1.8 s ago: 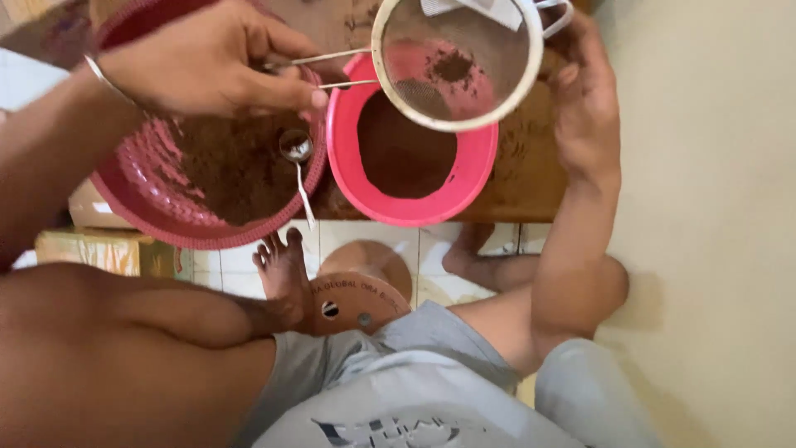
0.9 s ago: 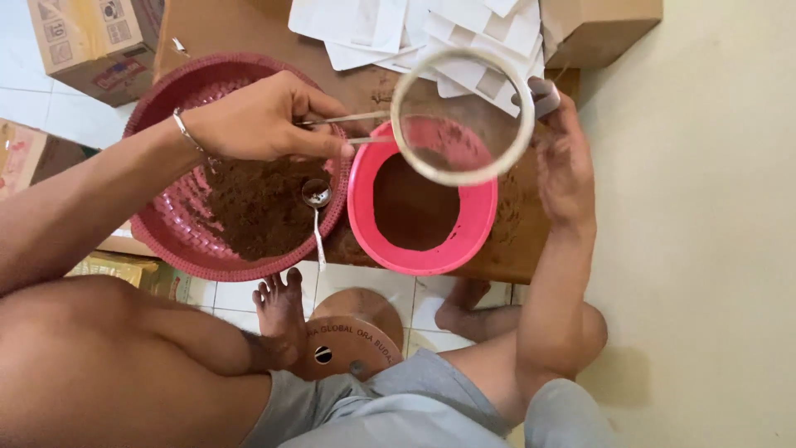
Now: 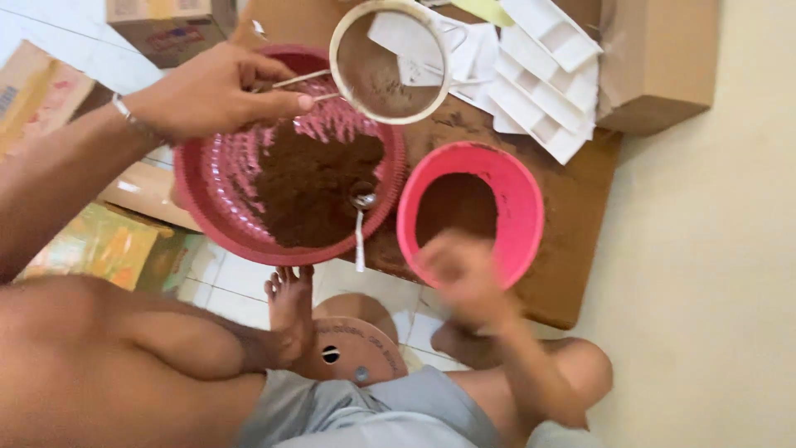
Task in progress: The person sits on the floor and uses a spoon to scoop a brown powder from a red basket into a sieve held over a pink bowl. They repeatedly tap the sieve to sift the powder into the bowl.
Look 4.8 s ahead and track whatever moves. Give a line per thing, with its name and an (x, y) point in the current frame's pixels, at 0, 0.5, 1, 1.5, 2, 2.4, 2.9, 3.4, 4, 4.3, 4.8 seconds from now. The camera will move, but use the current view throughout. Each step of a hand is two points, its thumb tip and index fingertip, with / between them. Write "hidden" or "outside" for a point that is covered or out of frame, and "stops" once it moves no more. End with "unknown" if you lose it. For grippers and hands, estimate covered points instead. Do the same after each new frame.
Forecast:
metal mesh sieve: (389, 61) (186, 124) (178, 118) (186, 112) (187, 122) (188, 120) (223, 130) (170, 113) (187, 123) (184, 129) (181, 134)
metal spoon: (361, 227) (361, 227) (324, 205) (310, 171) (320, 162) (300, 148) (232, 124) (313, 113) (317, 171) (317, 146) (332, 160)
left hand: (301, 107)/(297, 110) (144, 202)/(154, 197) (139, 203)/(150, 190) (129, 187)/(150, 181) (133, 194)/(156, 187) (146, 192)/(164, 185) (180, 202)/(195, 193) (140, 192)/(155, 187) (150, 200)/(165, 192) (148, 203)/(164, 195) (146, 206)/(161, 198)
right hand: (425, 272)/(419, 268) (343, 254)/(335, 265) (316, 235)/(305, 260) (313, 210)/(321, 185) (321, 182)/(332, 177) (303, 161)/(302, 160) (255, 161)/(239, 137) (320, 127)/(321, 117) (327, 172)/(338, 185) (328, 160)/(329, 152) (343, 173)/(343, 164)

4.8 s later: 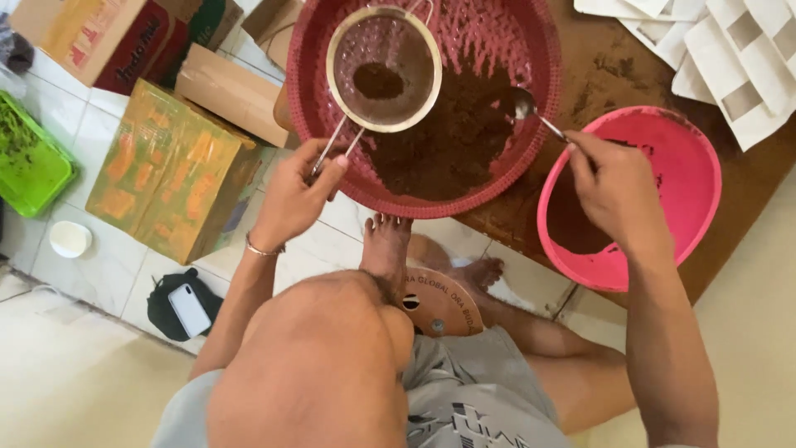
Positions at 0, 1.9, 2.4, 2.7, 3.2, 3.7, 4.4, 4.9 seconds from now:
metal mesh sieve: (383, 70) (316, 21) (320, 31) (335, 27) (329, 22) (346, 21) (337, 18) (345, 21)
metal spoon: (542, 119) (469, 28) (526, 97) (502, 62) (522, 56) (513, 63) (522, 129) (505, 99)
left hand: (340, 162)/(347, 149) (292, 130)/(300, 120) (290, 136)/(301, 121) (299, 134)/(309, 119) (298, 133)/(307, 122) (305, 133)/(315, 118) (303, 132)/(314, 115) (310, 135)/(317, 118)
right hand: (578, 150)/(569, 134) (504, 61)/(492, 29) (555, 123)/(548, 110) (538, 96)/(534, 87) (539, 91)/(537, 58) (538, 107)/(531, 67) (554, 181)/(542, 141) (533, 134)/(525, 92)

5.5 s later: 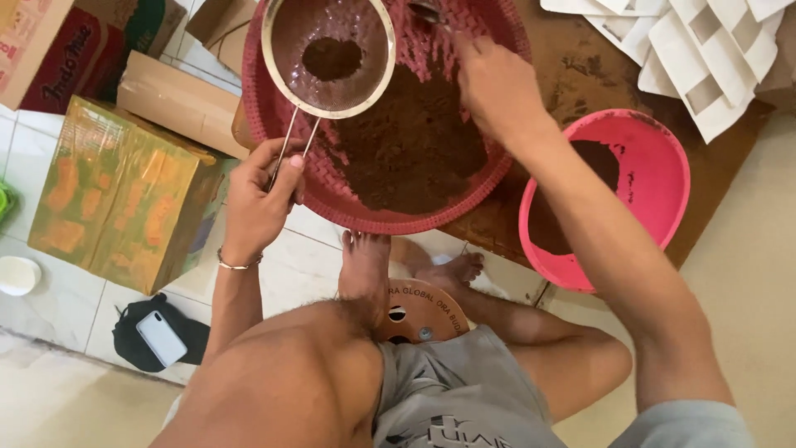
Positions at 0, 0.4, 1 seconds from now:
metal mesh sieve: (328, 51) (313, 49) (297, 46)
metal spoon: (438, 21) (422, 118) (404, 110)
left hand: (297, 160)/(306, 146) (278, 160)/(289, 140) (270, 158)/(280, 141)
right hand: (464, 66)/(461, 36) (470, 142)/(450, 121) (460, 133)/(435, 103)

